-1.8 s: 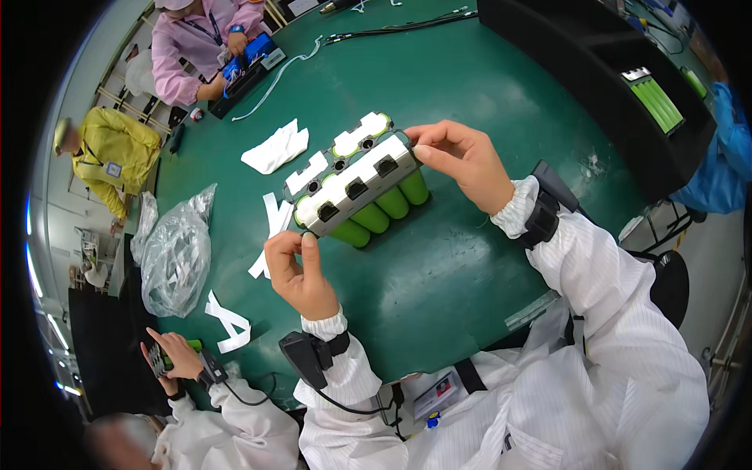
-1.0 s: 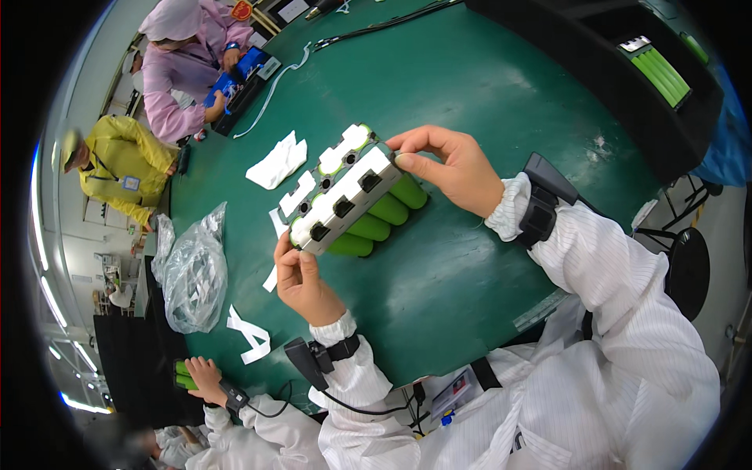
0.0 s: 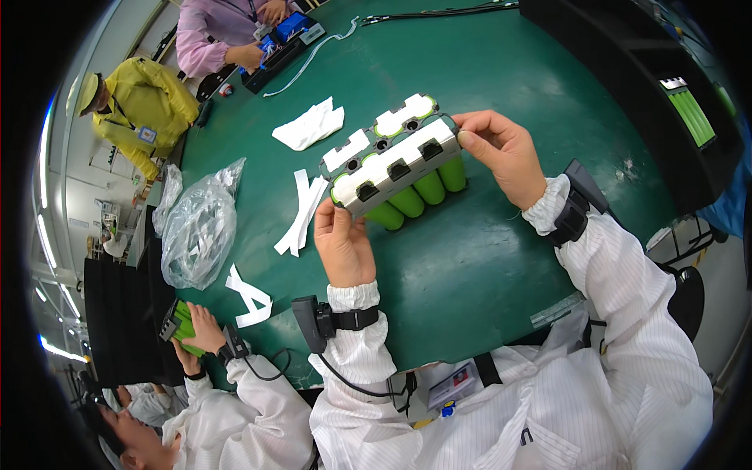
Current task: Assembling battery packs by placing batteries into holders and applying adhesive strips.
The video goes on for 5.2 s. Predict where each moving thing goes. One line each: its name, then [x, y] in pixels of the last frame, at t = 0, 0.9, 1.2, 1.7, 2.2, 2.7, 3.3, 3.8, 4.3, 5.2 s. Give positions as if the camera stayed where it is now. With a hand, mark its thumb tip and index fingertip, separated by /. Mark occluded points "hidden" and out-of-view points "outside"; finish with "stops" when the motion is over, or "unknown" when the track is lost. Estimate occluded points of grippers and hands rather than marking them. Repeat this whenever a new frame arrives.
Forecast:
left hand: [342, 204]/[339, 196] [294, 206]/[317, 172] [302, 204]/[312, 176] [302, 205]/[309, 178] [306, 201]/[312, 173] [305, 200]/[311, 175] [314, 196]/[314, 178] [308, 228]/[341, 173] [328, 204]/[345, 180] [318, 222]/[332, 182]
right hand: [466, 136]/[460, 135] [451, 142]/[448, 139] [448, 146]/[444, 141] [449, 143]/[442, 137] [449, 139]/[438, 121] [448, 131]/[422, 115] [445, 133]/[420, 118] [478, 127]/[429, 123] [460, 130]/[427, 125] [426, 188]/[420, 116]

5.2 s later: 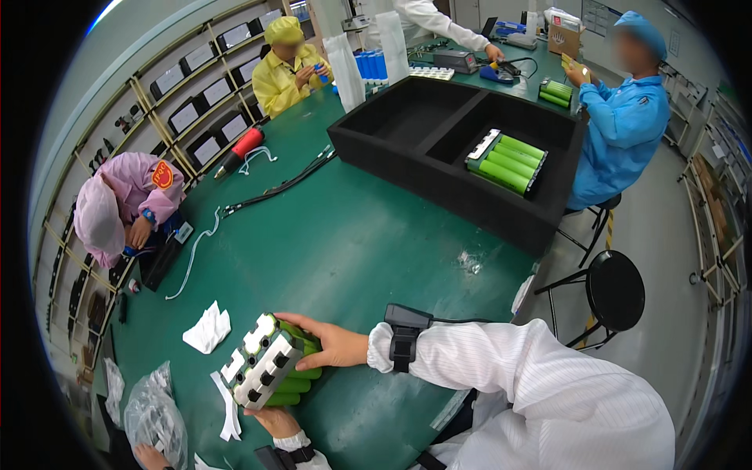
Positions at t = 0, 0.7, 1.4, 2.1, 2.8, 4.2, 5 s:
right hand: [299, 371]/[275, 315] [299, 366]/[276, 315] [297, 341]/[275, 316] [297, 336]/[275, 317] [299, 325]/[282, 312] [299, 345]/[282, 319] [304, 374]/[284, 319]

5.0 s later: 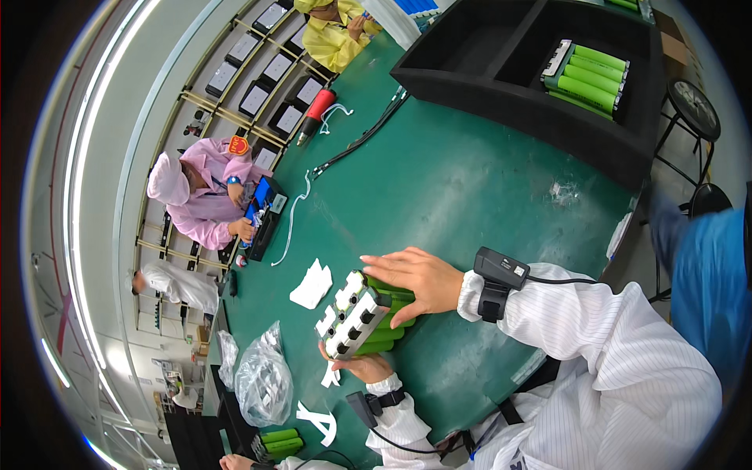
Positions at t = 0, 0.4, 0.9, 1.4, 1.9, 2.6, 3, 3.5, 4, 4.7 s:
green cell battery pack with metal tabs: [363, 317] [363, 318] [365, 316] [361, 321] [367, 315] [371, 313] [371, 312] [372, 314] [385, 301] [383, 296]
left hand: [329, 368]/[328, 329] [334, 364]/[332, 328] [333, 354]/[335, 328] [329, 362]/[329, 334] [337, 359]/[339, 333] [347, 352]/[346, 326] [346, 355]/[344, 326] [347, 355]/[344, 330] [362, 344]/[351, 317] [342, 345]/[354, 313]
right hand: [394, 324]/[374, 272] [400, 322]/[383, 270] [391, 307]/[378, 265] [373, 294]/[363, 283] [385, 285]/[370, 278] [386, 276]/[370, 274] [386, 277]/[370, 273] [390, 276]/[376, 269] [411, 249]/[395, 259] [411, 259]/[395, 236]

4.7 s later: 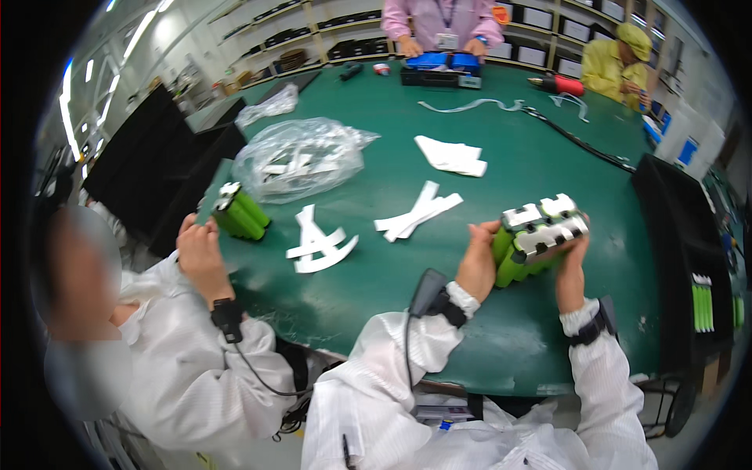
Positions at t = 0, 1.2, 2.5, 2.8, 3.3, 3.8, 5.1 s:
green cell battery pack with metal tabs: [537, 239] [546, 239] [570, 245] [550, 235] [534, 238] [521, 284] [688, 223]
left hand: [472, 226]/[508, 221] [502, 251]/[521, 227] [552, 249]/[546, 201] [533, 249]/[522, 217] [528, 255]/[526, 236] [535, 273]/[530, 259] [688, 224]/[685, 227]
right hand: [581, 246]/[571, 221] [521, 293]/[580, 238] [579, 271]/[607, 223] [554, 273]/[580, 228] [543, 283]/[557, 228] [532, 310]/[542, 264] [702, 223]/[692, 231]

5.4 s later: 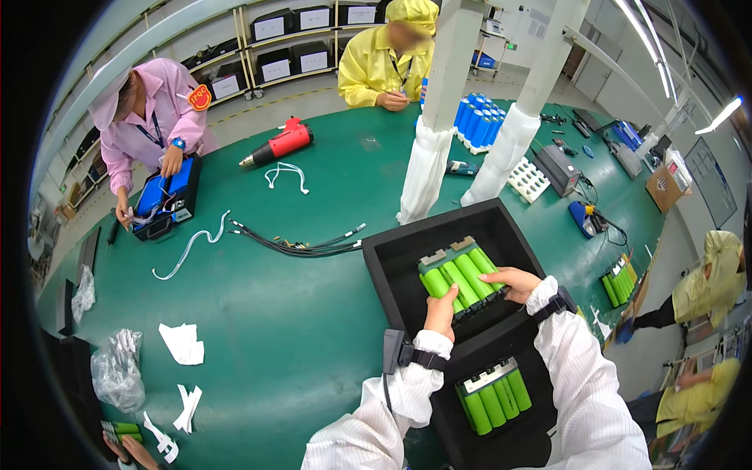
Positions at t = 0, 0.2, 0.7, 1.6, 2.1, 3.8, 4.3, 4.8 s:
left hand: [453, 287]/[456, 286] [454, 290]/[452, 290] [454, 294]/[445, 269] unknown
right hand: [483, 278]/[475, 277] [483, 289]/[476, 287] [520, 263]/[512, 254] [511, 367]/[495, 352] outside outside/[357, 454] [374, 449]/[361, 429] outside/[298, 462]

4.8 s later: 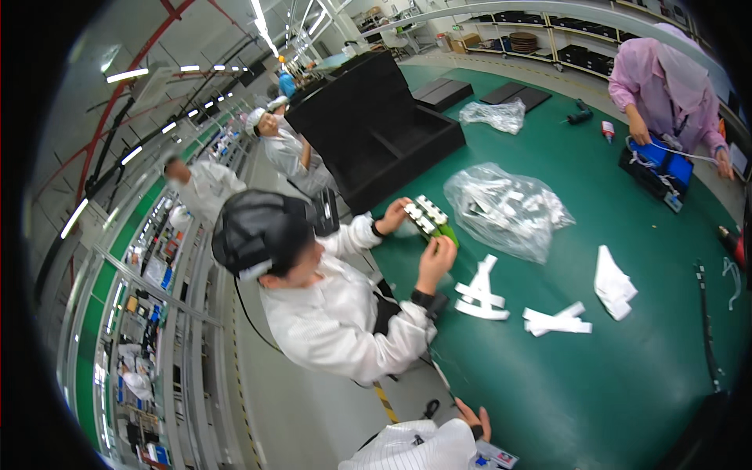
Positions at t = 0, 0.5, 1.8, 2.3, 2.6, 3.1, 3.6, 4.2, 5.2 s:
left hand: [478, 404]/[456, 398] [417, 259]/[428, 254] [522, 320]/[526, 325] [537, 325]/[539, 317] [533, 356]/[540, 352] [507, 389]/[512, 389] [474, 428]/[479, 424] outside [286, 397]/[291, 397]
right hand: [498, 438]/[515, 426] [549, 465]/[562, 454] outside/[565, 461] outside/[563, 468] outside [600, 449]/[613, 438] [471, 418]/[463, 413] [385, 412]/[388, 410] [313, 358]/[314, 358]

